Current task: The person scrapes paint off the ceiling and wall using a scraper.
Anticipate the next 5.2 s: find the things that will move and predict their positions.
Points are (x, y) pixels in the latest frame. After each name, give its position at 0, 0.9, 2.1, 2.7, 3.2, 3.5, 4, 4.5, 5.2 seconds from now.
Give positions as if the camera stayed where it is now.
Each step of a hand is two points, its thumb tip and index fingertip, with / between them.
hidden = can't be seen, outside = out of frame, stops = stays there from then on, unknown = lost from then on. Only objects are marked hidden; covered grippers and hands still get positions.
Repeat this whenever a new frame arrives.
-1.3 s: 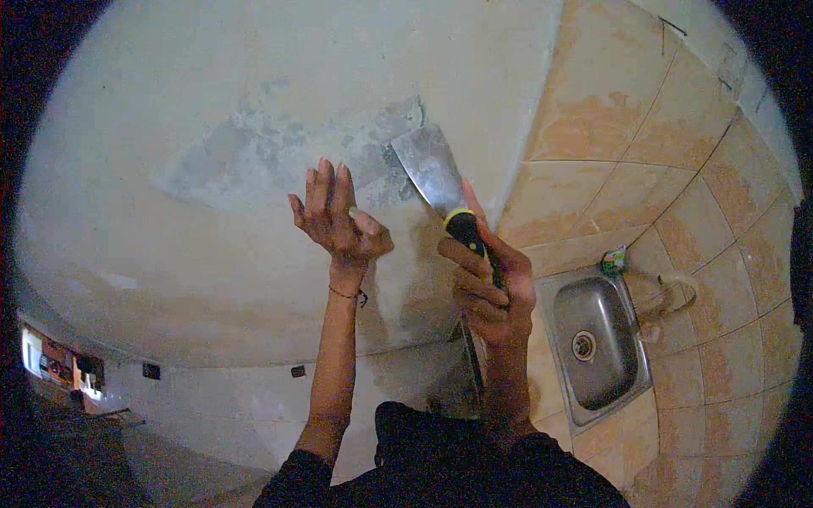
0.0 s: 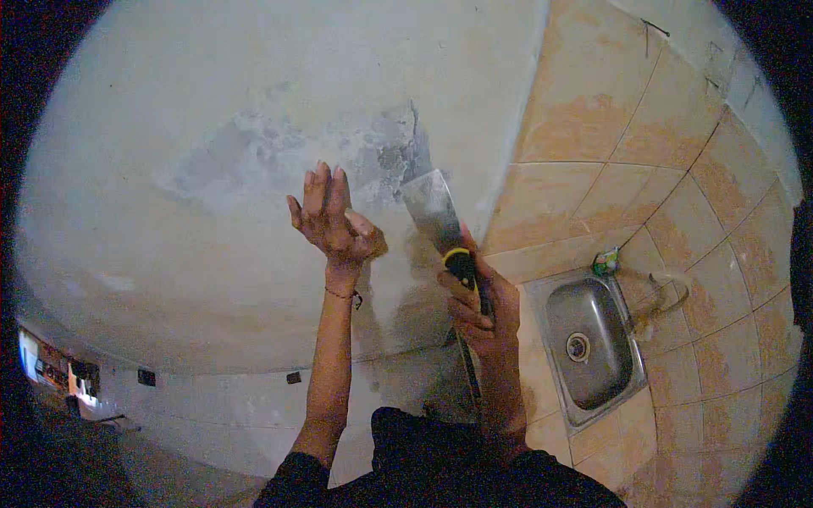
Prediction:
metal scraper with black and yellow handle: (452, 245) (437, 223) (434, 208) (435, 208) (435, 202) (436, 200) (427, 210) stops
right hand: (481, 254)/(454, 228) (459, 238)/(422, 248) (451, 223)/(423, 246) (454, 220)/(422, 242) (456, 218)/(423, 235) (452, 218)/(424, 229) (456, 231)/(434, 227) (464, 232)/(442, 197) (465, 235)/(444, 199)

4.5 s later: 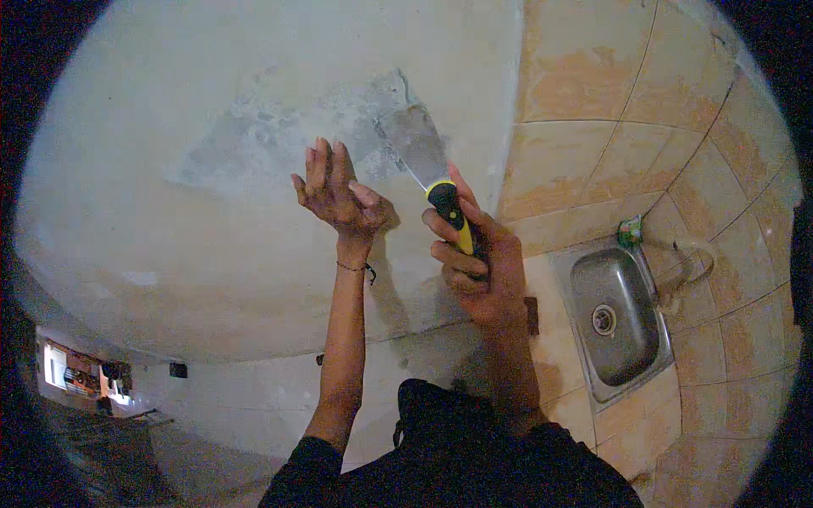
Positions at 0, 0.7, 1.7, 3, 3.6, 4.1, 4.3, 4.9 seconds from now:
metal scraper with black and yellow handle: (436, 179) (437, 179) hidden (455, 213) (456, 209) (448, 201) stops

